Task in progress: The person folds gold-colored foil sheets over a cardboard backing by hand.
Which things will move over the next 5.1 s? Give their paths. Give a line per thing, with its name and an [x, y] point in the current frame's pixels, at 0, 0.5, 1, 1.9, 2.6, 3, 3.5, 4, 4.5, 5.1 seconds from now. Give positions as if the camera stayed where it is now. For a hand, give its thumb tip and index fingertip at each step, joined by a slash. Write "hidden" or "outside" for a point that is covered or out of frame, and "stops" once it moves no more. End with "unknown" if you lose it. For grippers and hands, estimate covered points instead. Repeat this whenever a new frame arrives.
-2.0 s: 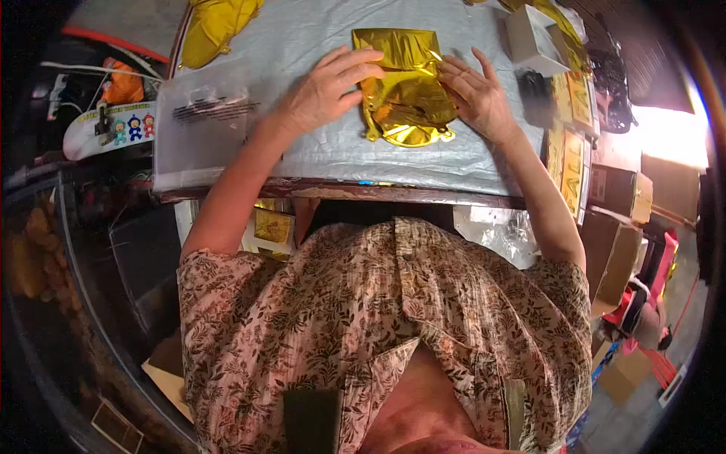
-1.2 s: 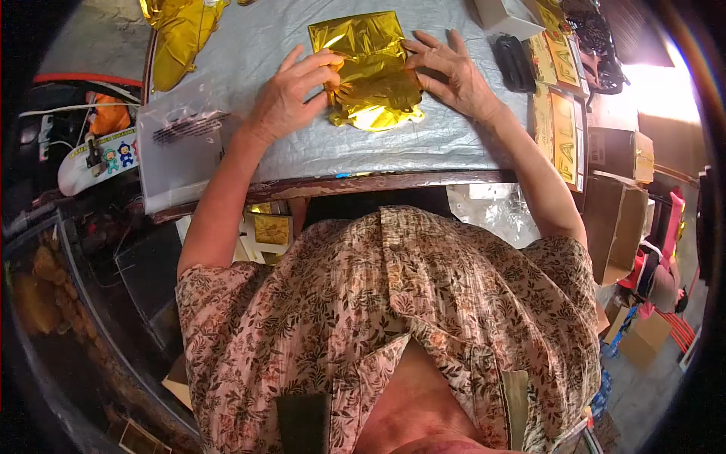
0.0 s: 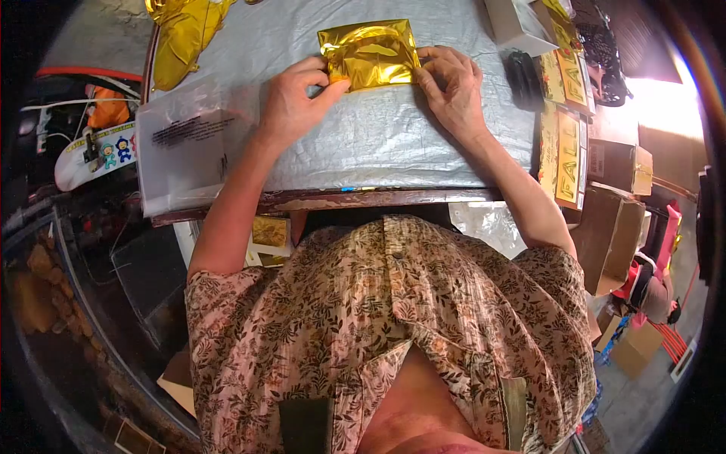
left hand: [342, 86]/[324, 88] [342, 82]/[325, 87] [342, 84]/[324, 88] [345, 90]/[320, 90] [341, 85]/[328, 90] [341, 86]/[327, 91] [342, 87]/[326, 92] [346, 77]/[352, 41] [346, 81]/[348, 44] [346, 88]/[345, 49]
right hand: [420, 73]/[423, 73] [422, 70]/[425, 73] [422, 73]/[424, 73] [421, 73]/[423, 75] [418, 76]/[421, 80] [390, 93]/[411, 44] [355, 118]/[370, 60] [353, 119]/[366, 61] [367, 99]/[395, 48] [373, 97]/[382, 51]

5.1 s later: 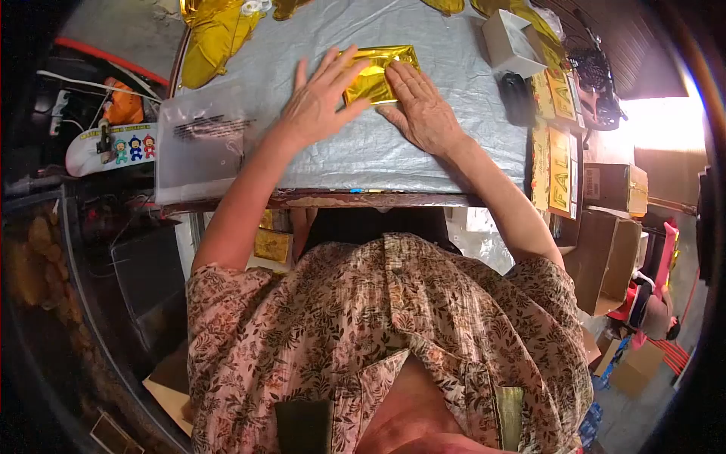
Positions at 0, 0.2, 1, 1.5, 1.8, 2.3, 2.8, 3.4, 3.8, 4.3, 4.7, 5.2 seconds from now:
gold foil sheet: [378, 73] [380, 75] [383, 98] [385, 80] [377, 79] [378, 81] [381, 73] [370, 81] [381, 90] [370, 88] [377, 83] [507, 121]
left hand: [360, 98]/[361, 64] [352, 106]/[350, 97] [306, 31]/[353, 48] [353, 49]/[374, 52] [352, 53]/[366, 53] [343, 41]/[366, 49] [351, 45]/[374, 51] [362, 51]/[370, 50] [379, 60]/[386, 62] [354, 47]/[365, 53] [339, 43]/[358, 49] [435, 75]/[438, 73]
right hand: [383, 109]/[392, 69] [383, 109]/[393, 69] [406, 96]/[404, 113] [410, 76]/[395, 89] [404, 78]/[392, 91] [409, 77]/[408, 84] [414, 71]/[408, 74] [405, 79]/[399, 80] [419, 60]/[412, 60] [403, 76]/[400, 81] [409, 76]/[405, 80] [544, 136]/[533, 138]

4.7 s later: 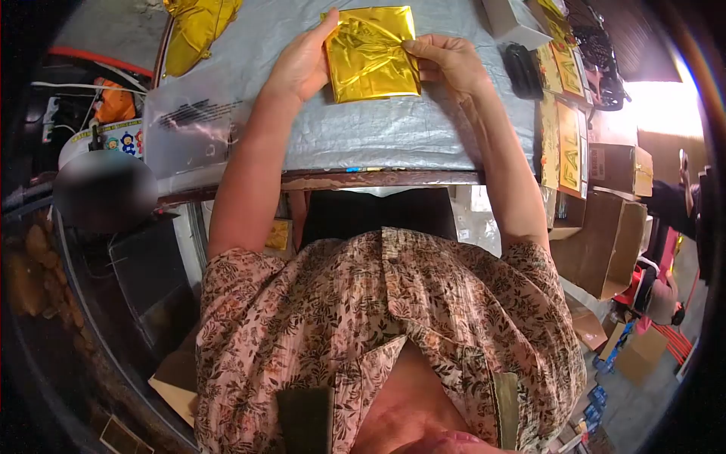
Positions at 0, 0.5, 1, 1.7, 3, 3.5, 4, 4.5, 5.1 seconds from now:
gold foil sheet: [372, 53] [517, 90] [595, 182] [597, 196] [415, 38] [415, 43] [432, 35] [403, 80] [387, 81]
cardboard backing card: [564, 69] [564, 69] [564, 69] [575, 74] [391, 94] [387, 95] [396, 109] [389, 92] [386, 89]
left hand: [328, 14]/[350, 19] [435, 40]/[438, 39] [560, 99]/[551, 86] [573, 93]/[565, 89] [331, 62]/[348, 56] [345, 79]/[351, 74] [330, 116]/[334, 108] [358, 137]/[332, 76] [363, 105]/[352, 62]
right hand: [407, 44]/[403, 50] [558, 107]/[546, 110] [608, 202]/[603, 198] [606, 215]/[601, 216] [447, 55]/[436, 54] [446, 58]/[434, 55] [458, 54]/[445, 51] [438, 79]/[434, 84] [419, 71]/[419, 76]

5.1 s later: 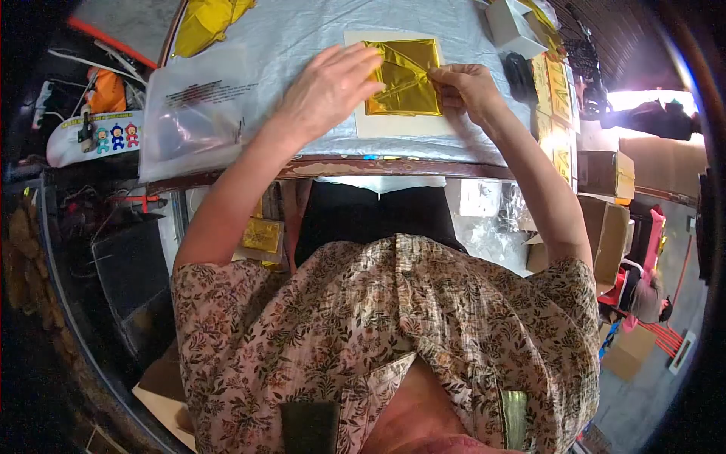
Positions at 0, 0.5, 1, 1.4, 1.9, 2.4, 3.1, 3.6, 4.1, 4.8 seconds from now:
left hand: [383, 95]/[373, 55] [410, 108]/[406, 59] [390, 104]/[380, 46] [387, 105]/[379, 47] [383, 105]/[380, 46] [376, 72]/[387, 42] [413, 99]/[412, 47] [416, 98]/[408, 47] [377, 29]/[377, 12] outside
right hand: [431, 70]/[429, 76] [448, 70]/[449, 61] unknown

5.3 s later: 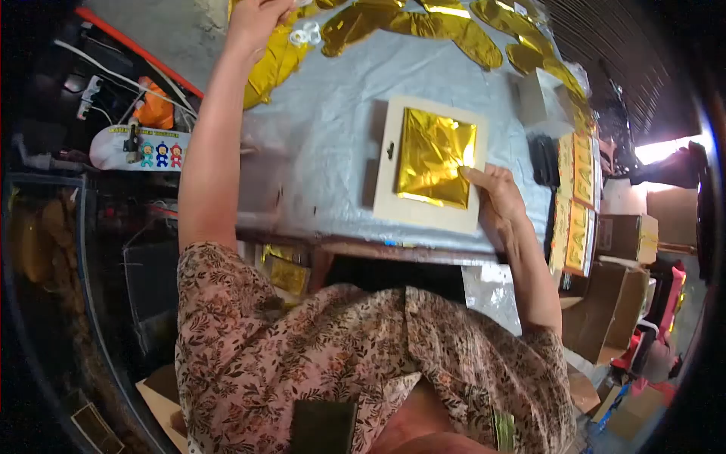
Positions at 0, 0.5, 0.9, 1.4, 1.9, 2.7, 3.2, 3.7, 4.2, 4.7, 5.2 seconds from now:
gold foil sheet: [437, 157] [442, 201] [434, 220] [431, 219] [425, 227] [427, 225] [422, 224] [417, 223] [490, 181] [488, 180] [475, 179]
cardboard backing card: [431, 163] [430, 208] [418, 229] [419, 227] [412, 235] [418, 229] [415, 229] [410, 225] [478, 191] [479, 189] [473, 189]
small white ribbon coil: hidden [389, 187] [381, 232] [383, 229] hidden hidden hidden hidden hidden hidden hidden
clear plastic bag with printed warning: [252, 182] [252, 182] [252, 182] [252, 182] [252, 182] [252, 182] [252, 182] [252, 182] [243, 168] [331, 114] [352, 132]
left hand: outside/[285, 1] [374, 178]/[371, 170] [371, 220]/[370, 212] [366, 232]/[390, 212] [374, 230]/[383, 224] [373, 225]/[376, 189] [380, 223]/[387, 212] [377, 239]/[375, 235] [305, 197]/[304, 177] [373, 127]/[358, 122] [385, 164]/[365, 143]
right hand: [464, 170]/[459, 170] [463, 221]/[451, 216] [460, 242]/[449, 232] [455, 241]/[445, 233] [448, 246]/[440, 243] [455, 243]/[447, 238] [452, 242]/[446, 233] [452, 235]/[445, 227] [513, 207]/[510, 200] [512, 201]/[511, 205] [504, 186]/[502, 187]

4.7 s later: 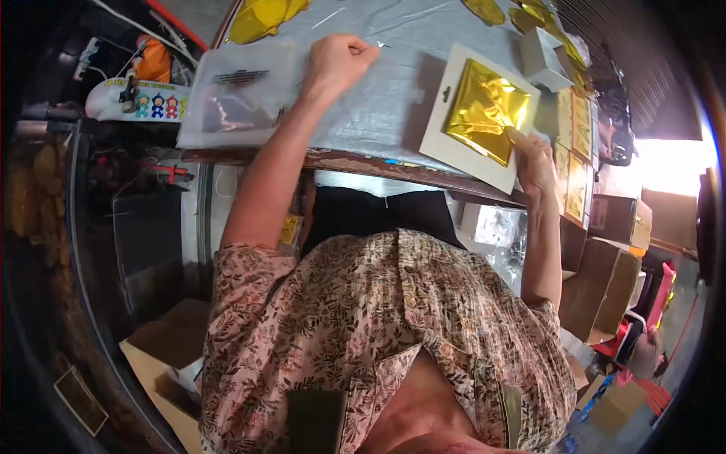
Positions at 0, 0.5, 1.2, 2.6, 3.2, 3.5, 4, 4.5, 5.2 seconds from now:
gold foil sheet: [488, 111] [476, 110] [450, 87] [446, 71] [456, 72] [456, 71] [453, 87] [444, 84] [441, 84]
cardboard backing card: [480, 117] [473, 118] [449, 98] [446, 82] [457, 82] [455, 82] [451, 96] [443, 93] [441, 92]
clear plastic bag with printed warning: [335, 48] [358, 63] [352, 66] [360, 78] [366, 79] [366, 78] [368, 81] [360, 83] [366, 79]
left hand: [378, 53]/[363, 50] [387, 87]/[369, 68] [388, 88]/[372, 69] [404, 89]/[387, 91] [409, 86]/[390, 92] [416, 92]/[400, 93] [413, 92]/[400, 97] [407, 91]/[388, 97] [404, 71]/[394, 73]
right hand: [512, 133]/[511, 137] [504, 118]/[502, 119] [475, 93]/[471, 91] [472, 75]/[477, 80] [481, 76]/[481, 83] [480, 76]/[481, 82] [477, 95]/[479, 101] [470, 91]/[466, 91] [465, 89]/[469, 96]

